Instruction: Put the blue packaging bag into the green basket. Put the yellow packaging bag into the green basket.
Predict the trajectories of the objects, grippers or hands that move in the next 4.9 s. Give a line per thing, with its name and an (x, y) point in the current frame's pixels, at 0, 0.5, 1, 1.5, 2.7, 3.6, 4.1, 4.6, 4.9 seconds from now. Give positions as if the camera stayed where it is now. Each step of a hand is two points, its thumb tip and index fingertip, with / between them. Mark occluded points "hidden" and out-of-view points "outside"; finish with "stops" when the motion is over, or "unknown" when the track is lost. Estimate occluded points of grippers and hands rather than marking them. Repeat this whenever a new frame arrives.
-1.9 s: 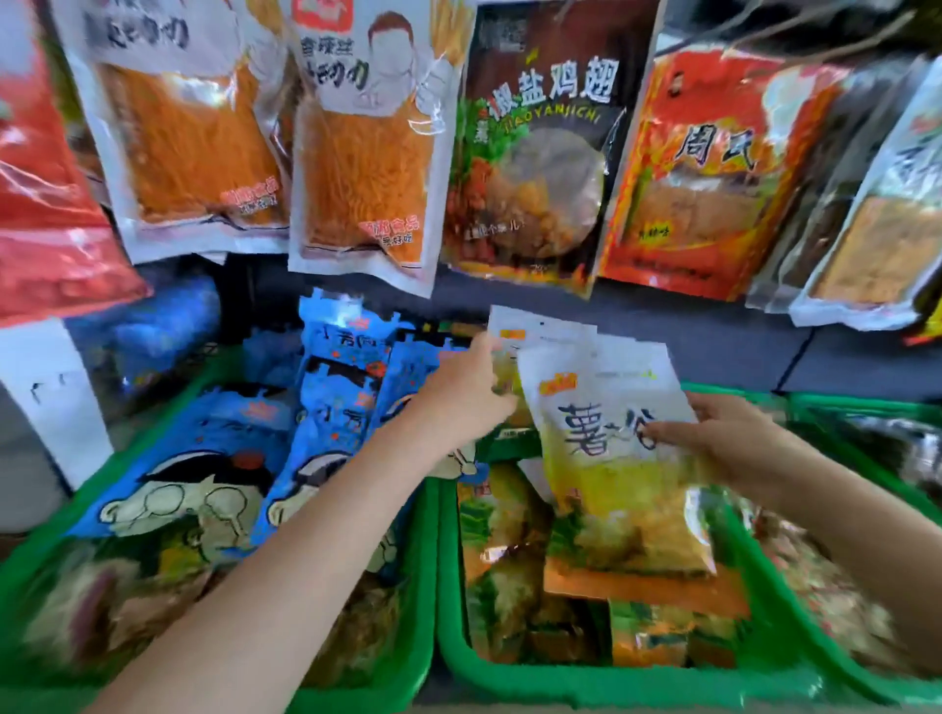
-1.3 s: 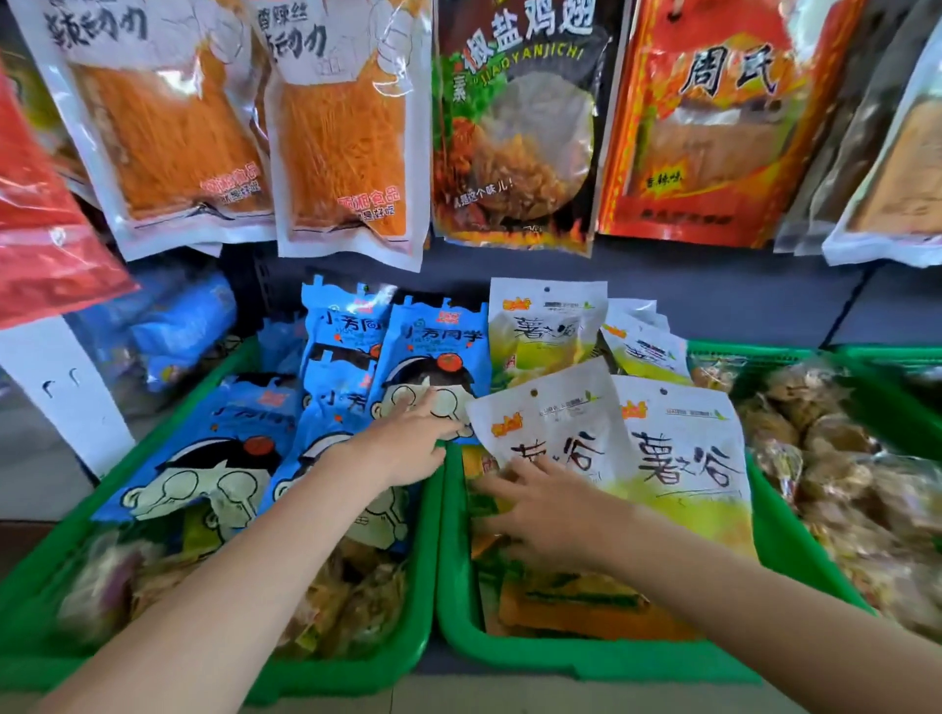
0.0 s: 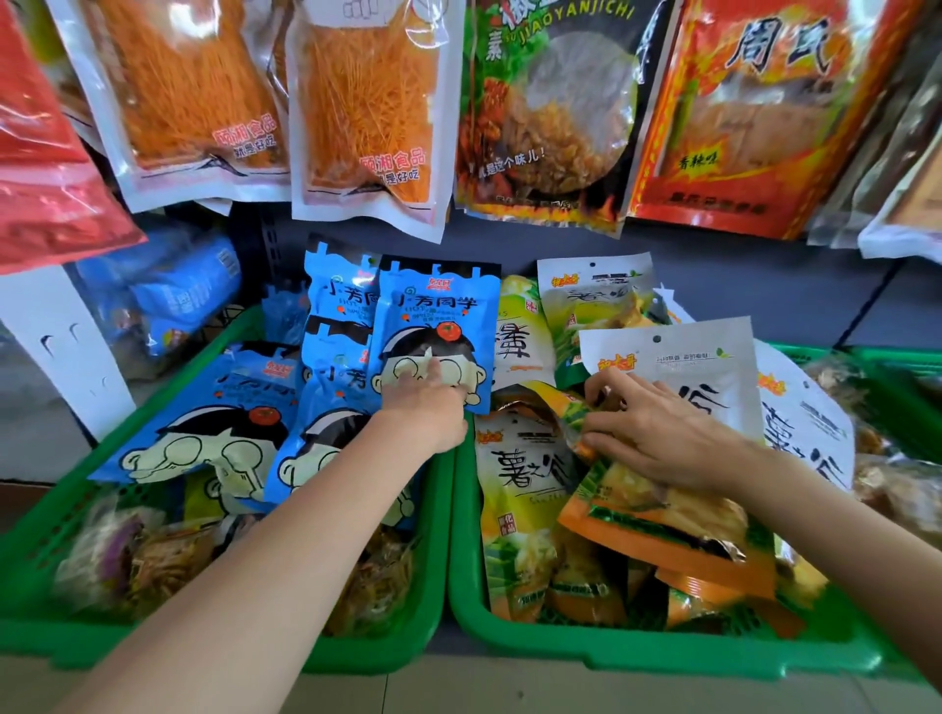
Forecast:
white and green chip bag: (596, 306) (596, 306) (596, 306) (596, 306) (553, 319) (538, 327) stops
white and green chip bag with orange edge: (677, 456) (665, 456) (587, 500) (575, 511) (552, 504) (557, 502) (567, 472) (562, 506) (568, 505)
white and green chip bag: (795, 456) (792, 458) (699, 484) (693, 501) (674, 509) (679, 513) (737, 444) (681, 487) (679, 492)
blue cartoon snack bag: (433, 339) (429, 335) (450, 368) stops
left hand: (457, 418)/(466, 380) (460, 415)/(464, 390) (506, 421)/(514, 379) (556, 442)/(579, 396) (614, 374)/(589, 333) (548, 416)/(547, 405) (553, 360)/(562, 362) (616, 439)/(622, 378) (647, 462)/(637, 383)
right hand: (584, 430)/(579, 441) (567, 447)/(573, 455) (616, 529)/(633, 399) (652, 403)/(632, 381) (642, 383)/(618, 354) (639, 513)/(641, 402) (764, 427)/(782, 358) (696, 486)/(690, 424) (686, 548)/(701, 440)

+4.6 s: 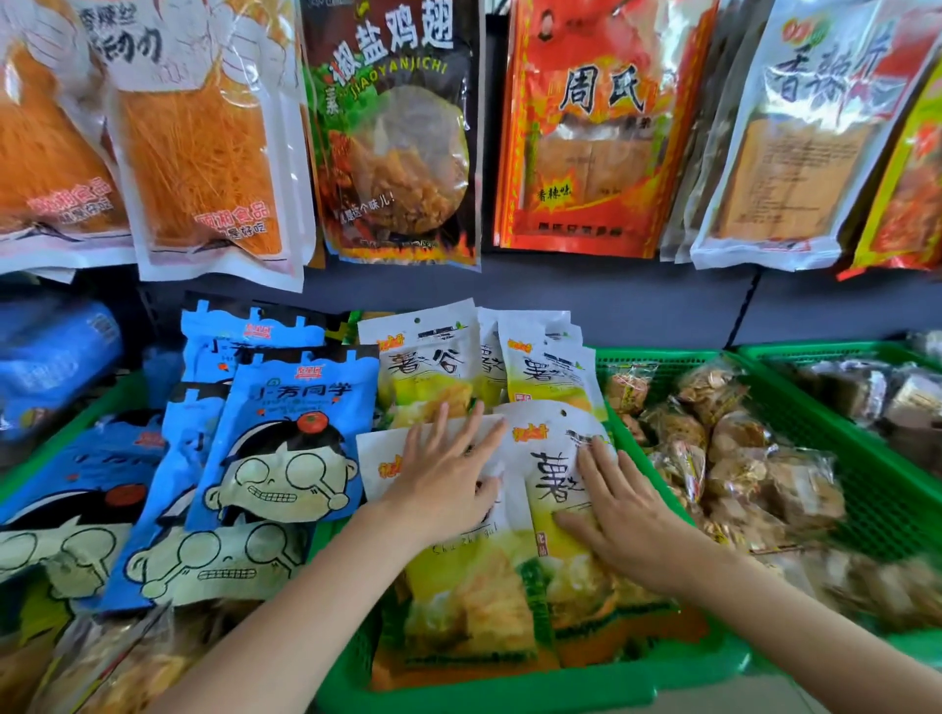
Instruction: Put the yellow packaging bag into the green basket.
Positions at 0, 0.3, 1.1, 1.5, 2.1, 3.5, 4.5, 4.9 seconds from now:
blue cartoon snack bag: (287, 442) (287, 442) (287, 442) (253, 439) (209, 423) (261, 386) stops
clear packet of orange crackers: hidden hidden hidden hidden hidden (121, 689) (100, 639) (121, 488)
bunch of clear cracker packets: hidden hidden hidden hidden hidden (248, 608) (252, 569) (276, 482)
left hand: (503, 470)/(507, 406) (535, 489)/(523, 409) (478, 455)/(471, 388) (199, 443)/(155, 405) (223, 426)/(182, 419) (139, 680)/(110, 649) (63, 618)/(92, 596) (74, 482)/(98, 464)
right hand: (567, 511)/(580, 443) (551, 580)/(581, 460) (490, 423)/(506, 376) (247, 482)/(307, 404) (209, 504)/(262, 410) (238, 581)/(217, 577) (247, 633)/(242, 618) (291, 494)/(299, 482)

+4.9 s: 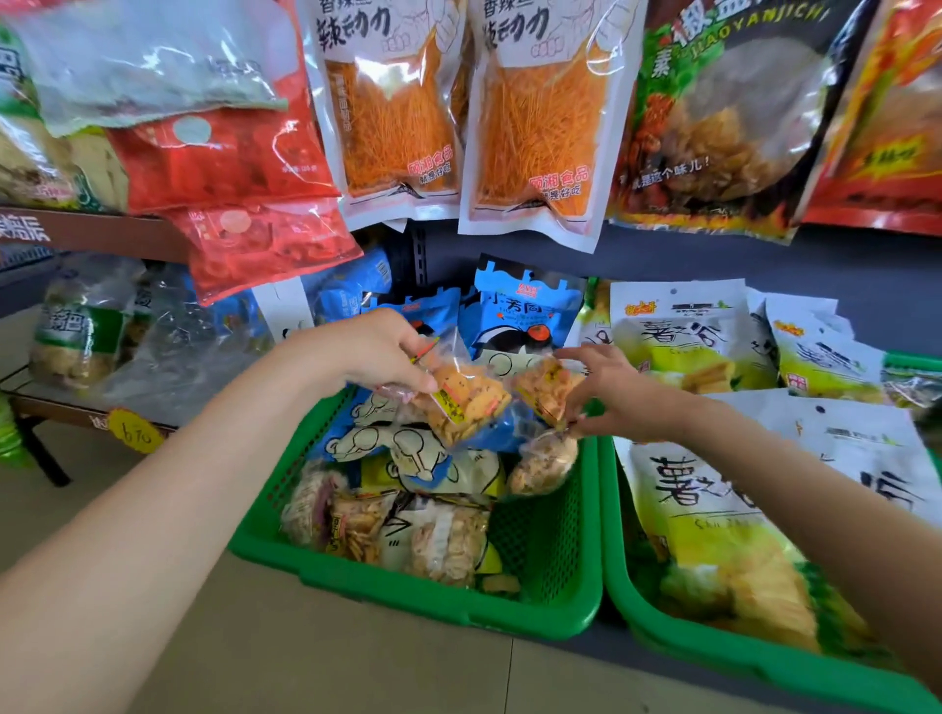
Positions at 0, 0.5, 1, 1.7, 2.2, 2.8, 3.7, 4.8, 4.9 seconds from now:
clear packet of orange crackers: (459, 397) (489, 337) outside hidden hidden hidden hidden hidden hidden
bunch of clear cracker packets: (548, 420) (556, 371) outside hidden hidden hidden hidden hidden hidden
clear packet of brown crackers: (361, 526) (361, 526) (361, 526) (361, 526) (361, 526) (366, 497) hidden hidden hidden
clear cracker packet with white strip: (445, 540) (445, 540) (445, 540) (445, 540) (445, 540) (455, 511) outside hidden hidden
round pastry in pink wrapper: (312, 506) (312, 506) (312, 506) (312, 506) (312, 506) (312, 506) hidden (466, 413) (568, 408)
left hand: (437, 385)/(441, 376) (462, 336)/(470, 318) outside (906, 388)/outside (427, 420)/(429, 414) (374, 442)/(361, 453) (773, 427)/(791, 418) (443, 359)/(454, 350) (503, 343)/(513, 330)
right hand: (563, 432)/(565, 424) (589, 347)/(586, 339) outside outside (514, 412)/(490, 405) (454, 497)/(458, 479) outside (456, 413)/(450, 384) (548, 398)/(555, 370)

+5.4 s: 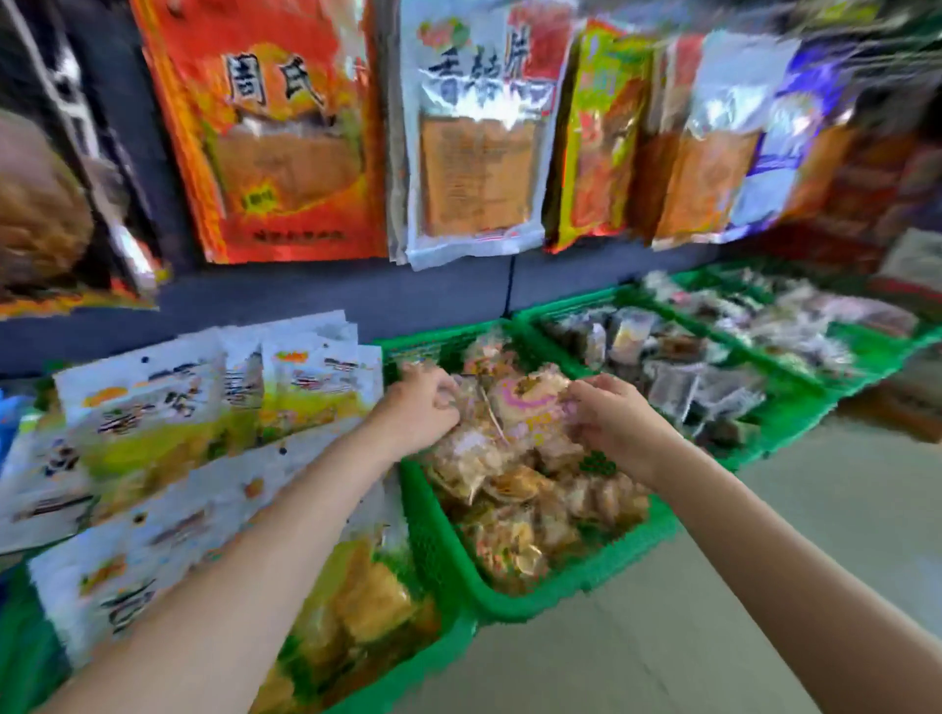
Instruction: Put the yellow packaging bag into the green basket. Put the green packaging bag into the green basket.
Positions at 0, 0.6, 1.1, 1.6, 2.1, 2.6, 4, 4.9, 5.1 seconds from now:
round pastry in pink wrapper: (537, 408) (741, 273) hidden hidden hidden hidden hidden hidden hidden
left hand: (453, 416)/(460, 399) (585, 345)/(594, 332) (517, 355)/(522, 336) outside outside outside outside outside outside
right hand: (559, 392)/(564, 399) (751, 280)/(757, 297) (633, 305)/(628, 298) (75, 487)/(58, 485) outside outside outside outside outside

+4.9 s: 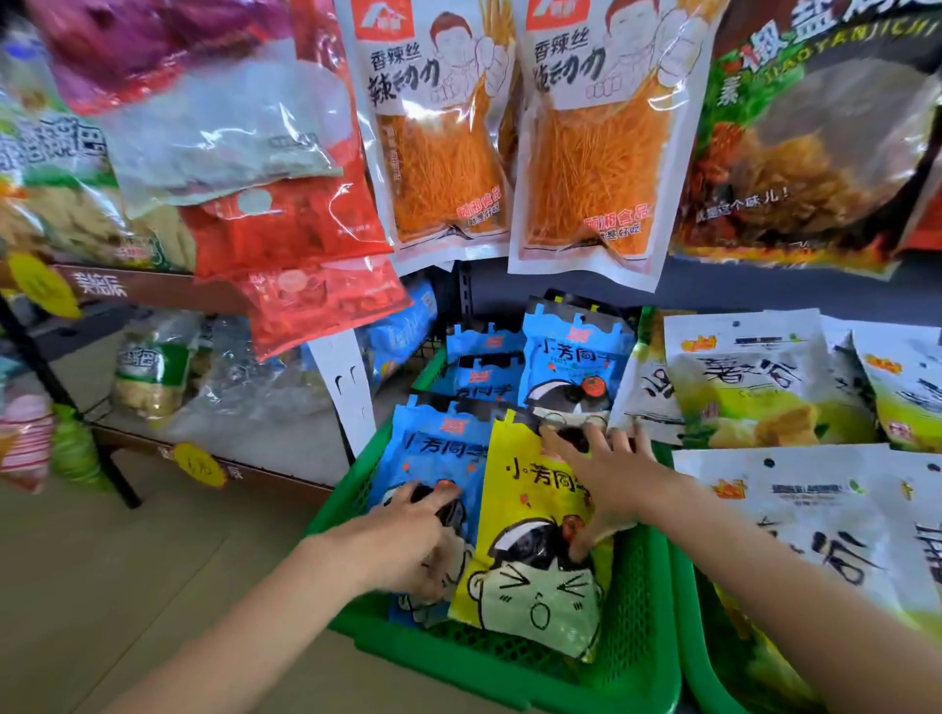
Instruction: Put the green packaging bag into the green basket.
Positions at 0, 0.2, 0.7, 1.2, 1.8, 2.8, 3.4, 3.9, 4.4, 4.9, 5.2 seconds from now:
blue cartoon snack bag: (571, 371) (571, 371) (571, 371) (566, 377) (613, 402) (550, 542) (532, 550) (496, 545) (483, 554) (561, 441) (552, 491)
yellow cartoon snack bag: (537, 537) (529, 551) (531, 533) (485, 531) stops
blue cartoon snack bag: (427, 508) (415, 522) (422, 522) (418, 468) stops
left hand: (440, 585)/(437, 582) (464, 515)/(475, 496) (464, 454)/(465, 418) (550, 400)/(534, 402) (554, 443)/(555, 412) (550, 472)/(535, 381) (517, 457)/(511, 461) (470, 480)/(472, 471) (450, 470)/(467, 464) (497, 386)/(513, 321) (499, 511)/(511, 403)
right hand: (565, 552)/(543, 421) (556, 543)/(542, 447) (527, 485)/(529, 419) (598, 349)/(593, 317) (655, 359)/(646, 360) (577, 396)/(582, 360) (561, 470)/(555, 481) (527, 489)/(510, 456) (522, 490)/(497, 457) (613, 369)/(604, 368) (585, 435)/(599, 340)

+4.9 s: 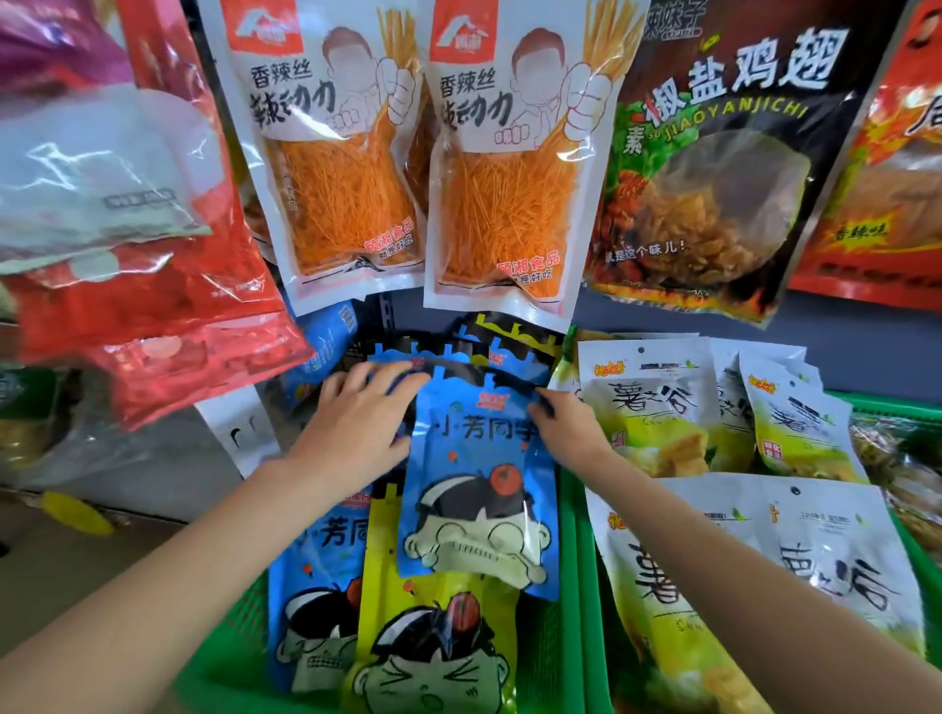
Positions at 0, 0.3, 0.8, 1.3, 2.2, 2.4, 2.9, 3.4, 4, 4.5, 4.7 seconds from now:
white and green chip bag: (649, 409) (649, 409) (649, 409) (649, 409) (675, 416) (706, 436) (676, 434) (648, 432) stops
white and green chip bag: (564, 409) (564, 409) (564, 409) (569, 394) (592, 443) (636, 436) (781, 469) (736, 621) (718, 609) (726, 618) (726, 618)
blue cartoon snack bag: (480, 483) (469, 542) (462, 585) (463, 594) stops
left hand: (415, 430)/(430, 359) (419, 555)/(432, 437) (428, 556)/(418, 455) (500, 430)/(486, 376) (517, 386)/(532, 365) (556, 327)/(586, 306) (703, 321)/(724, 266) (683, 584)/(611, 469) (699, 529)/(600, 436) (730, 536)/(667, 430) (772, 567)/(733, 461)
right hand: (531, 403)/(523, 398) (504, 470)/(517, 373) (468, 581)/(474, 457) (572, 427)/(564, 430) (683, 449)/(674, 435) (693, 352)/(662, 349) (788, 422)/(774, 422) (769, 543)/(770, 505) (742, 685)/(743, 498) (768, 510)/(797, 440) (757, 468)/(770, 440)

